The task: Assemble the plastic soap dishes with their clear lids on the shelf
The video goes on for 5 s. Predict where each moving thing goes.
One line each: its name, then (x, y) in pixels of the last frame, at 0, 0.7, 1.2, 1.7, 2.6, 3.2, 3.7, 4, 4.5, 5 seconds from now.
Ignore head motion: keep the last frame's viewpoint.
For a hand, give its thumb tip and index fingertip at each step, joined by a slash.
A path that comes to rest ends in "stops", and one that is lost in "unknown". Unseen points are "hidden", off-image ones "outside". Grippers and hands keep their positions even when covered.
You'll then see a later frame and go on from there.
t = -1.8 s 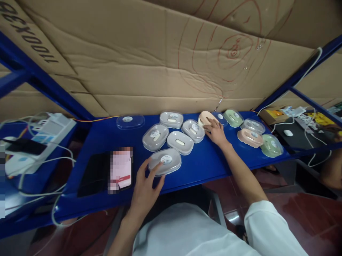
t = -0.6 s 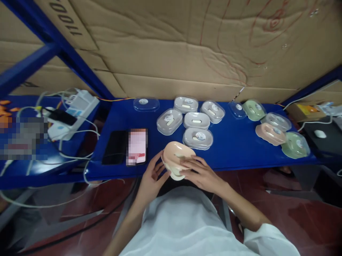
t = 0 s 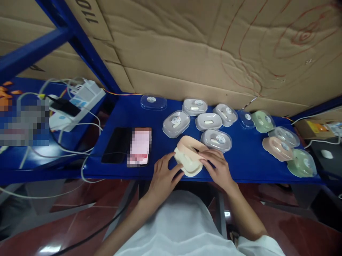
peach soap dish body: (192, 149) (183, 155) (184, 156) (183, 157) (181, 158) (182, 163) (184, 159) (213, 114) (197, 103) (205, 111)
clear lid with sticker: (153, 102) (153, 102) (153, 102) (153, 102) (155, 108) (182, 160) (184, 156) (215, 112) (198, 99) (206, 108)
left hand: (181, 171)/(183, 166) (176, 167)/(177, 154) (177, 170)/(181, 156) (176, 170)/(183, 160) (176, 170)/(176, 159) (178, 172)/(174, 149) (177, 168)/(170, 146) (172, 162)/(174, 153) (171, 161)/(175, 157) (179, 160)/(183, 153)
right hand: (201, 162)/(196, 156) (194, 170)/(185, 163) (195, 170)/(187, 164) (191, 154)/(184, 149) (166, 125)/(161, 108) (190, 175)/(184, 161) (192, 172)/(188, 155) (214, 129)/(220, 111) (200, 114)/(199, 97) (215, 123)/(212, 112)

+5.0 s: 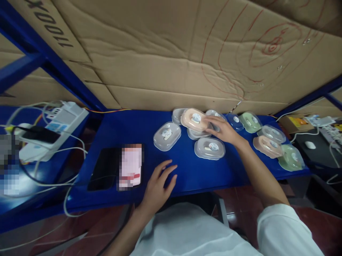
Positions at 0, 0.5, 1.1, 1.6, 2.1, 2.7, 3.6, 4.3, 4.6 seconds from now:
peach soap dish body: (194, 121) (187, 113) stops
clear lid with sticker: (195, 118) (187, 110) stops
grey soap dish body: (196, 134) (196, 134) (199, 129) (195, 135) (191, 140) (190, 143) (165, 158) (185, 162) (194, 170)
cream soap dish base: hidden hidden hidden hidden hidden hidden (180, 154) (193, 178) (195, 185)
clear lid with sticker: (235, 122) (235, 122) (235, 122) (235, 122) (236, 123) (234, 133) (234, 150) stops
left hand: (175, 175)/(178, 167) (184, 169)/(188, 160) (190, 171)/(194, 165) (187, 154)/(192, 140) (182, 153)/(185, 147) (183, 157)/(186, 151) (168, 174)/(164, 170) (178, 177)/(180, 168) (187, 186)/(190, 178)
right hand: (206, 131)/(202, 120) (197, 120)/(195, 108) (208, 134)/(203, 131) (206, 138)/(199, 134) (233, 125)/(229, 121) (232, 137)/(236, 131) (194, 173)/(187, 163) (199, 189)/(201, 178) (204, 184)/(203, 173)

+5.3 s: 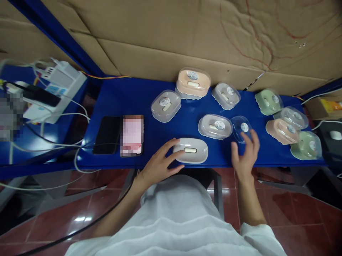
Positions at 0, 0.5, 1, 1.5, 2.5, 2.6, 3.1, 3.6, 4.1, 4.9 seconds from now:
grey soap dish body: (191, 151) (186, 146) (187, 148) (185, 145) (197, 111) stops
clear lid with sticker: (243, 129) (207, 143) (187, 145) (185, 142) (198, 108) (198, 108) (198, 108) (197, 105) (164, 89) (154, 88)
clear lid with sticker: (217, 125) (217, 125) (217, 125) (217, 125) (217, 125) (217, 125) (217, 125) (217, 125) (223, 113) (232, 105)
peach soap dish body: (282, 132) (282, 132) (282, 132) (282, 132) (282, 132) (282, 132) (257, 133) (254, 130) stops
clear lid with sticker: (285, 129) (285, 129) (285, 129) (285, 129) (285, 129) (285, 129) (258, 132) (249, 112) (252, 111) (252, 111)
left hand: (182, 163)/(184, 153) (177, 157)/(177, 140) (177, 158)/(178, 139) (177, 157)/(176, 142) (192, 155)/(199, 139) (188, 157)/(196, 144) (178, 156)/(184, 149) (200, 120)/(200, 104) (168, 94)/(161, 82) (173, 114)/(168, 101)
right hand: (228, 146)/(236, 133) (213, 158)/(218, 150) (195, 161)/(192, 149) (193, 158)/(199, 142) (232, 141)/(233, 129) (244, 133)/(246, 123) (253, 139)/(264, 126) (248, 120)/(247, 113) (221, 125)/(218, 110) (218, 126)/(214, 119)

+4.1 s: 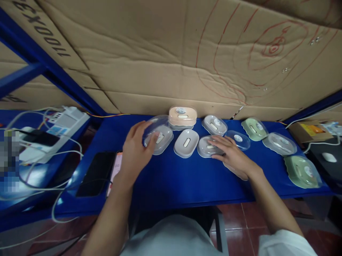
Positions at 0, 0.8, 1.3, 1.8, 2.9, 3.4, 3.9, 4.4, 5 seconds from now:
grey soap dish body: (186, 143) (186, 143) (186, 144) (186, 139) (196, 124) stops
clear lid with sticker: (156, 128) (147, 126) stops
clear lid with sticker: (212, 144) (218, 138) stops
grey soap dish body: (160, 140) (162, 138) (166, 143) (164, 142) hidden (172, 148) (178, 151) (174, 158) (174, 158)
clear lid with sticker: (159, 137) (160, 137) (164, 140) (161, 138) hidden (168, 139) (173, 150) (171, 156) (179, 171)
cream soap dish base: hidden hidden hidden hidden hidden (170, 158) hidden hidden (172, 171)
left hand: (158, 133)/(153, 123) (165, 147)/(161, 136) (165, 147)/(164, 138) (169, 154)/(169, 148) unknown
right hand: (213, 155)/(208, 141) (210, 156)/(205, 149) (196, 156)/(188, 143) (187, 148)/(183, 142) (184, 157)/(175, 146) (178, 158)/(169, 145) (179, 160)/(174, 151) (176, 163)/(172, 162) (179, 161)/(173, 162)

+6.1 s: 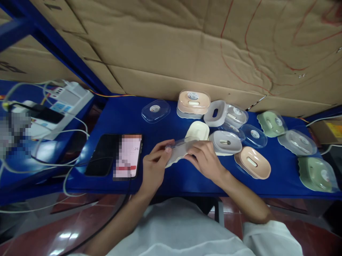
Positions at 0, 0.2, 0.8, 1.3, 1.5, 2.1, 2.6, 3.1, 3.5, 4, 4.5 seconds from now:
peach soap dish body: (194, 103) (194, 103) (194, 103) (194, 103) (191, 103) (199, 106) (196, 103) (210, 90) (208, 106) stops
cream soap dish base: hidden hidden hidden hidden hidden hidden hidden (196, 120) (196, 121) (193, 130) (193, 130)
clear lid with sticker: (194, 99) (194, 99) (194, 99) (194, 99) (192, 98) (219, 105) hidden hidden hidden hidden hidden
grey soap dish body: (180, 152) (180, 152) (168, 130) (170, 131) (174, 128) (173, 133) stops
clear lid with sticker: (175, 145) (173, 146) (161, 128) (139, 127) stops
grey soap dish body: (190, 115) (190, 115) (190, 115) (190, 115) (190, 115) (190, 115) (190, 115) (190, 115) (190, 115) (184, 99) (179, 100)
clear lid with sticker: hidden hidden hidden hidden hidden hidden hidden hidden (190, 103) (182, 98) (173, 100)
left hand: (170, 147)/(175, 155) (171, 148)/(175, 157) (168, 143)/(171, 134) (177, 156)/(184, 146) (184, 143)/(188, 132) (196, 113)/(197, 111) (193, 114)/(195, 97) (186, 106)/(191, 88) (183, 115)/(187, 99) (181, 102)/(179, 94) unknown
right hand: (185, 155)/(186, 152) (187, 154)/(187, 155) (180, 157)/(170, 152) (198, 130)/(193, 115) (201, 113)/(196, 96) (210, 104)/(205, 94) (195, 110)/(196, 104) (210, 99)/(207, 93) (194, 122)/(192, 114) (197, 102)/(193, 98) (185, 106)/(181, 106)

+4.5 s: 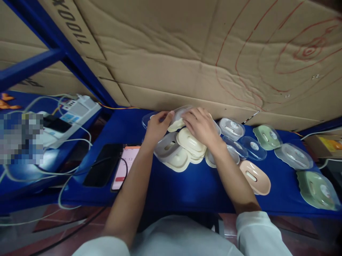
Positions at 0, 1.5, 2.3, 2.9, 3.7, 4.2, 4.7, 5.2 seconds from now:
clear lid with sticker: (174, 114) hidden (168, 121) (168, 121) hidden hidden hidden hidden
cream soap dish base: (176, 125) (191, 123) (193, 123) (193, 123) (193, 123) (193, 123) hidden hidden
peach soap dish body: (255, 178) (255, 178) (250, 173) (224, 164) (201, 119) stops
cream soap dish base: hidden hidden hidden (210, 169) (170, 120) stops
grey soap dish body: (232, 129) (232, 129) (232, 129) (232, 129) (230, 128) (232, 127) (207, 135) (164, 139)
clear lid with sticker: (233, 127) (233, 127) (233, 127) (233, 127) (232, 125) (235, 124) (209, 129) (203, 118)
right hand: (185, 120)/(181, 119) (192, 117)/(188, 107) (255, 187)/(255, 177) (232, 179)/(224, 168) (224, 130)/(227, 118) (228, 136)/(234, 120) (213, 153)/(210, 120) (195, 123)/(193, 112)

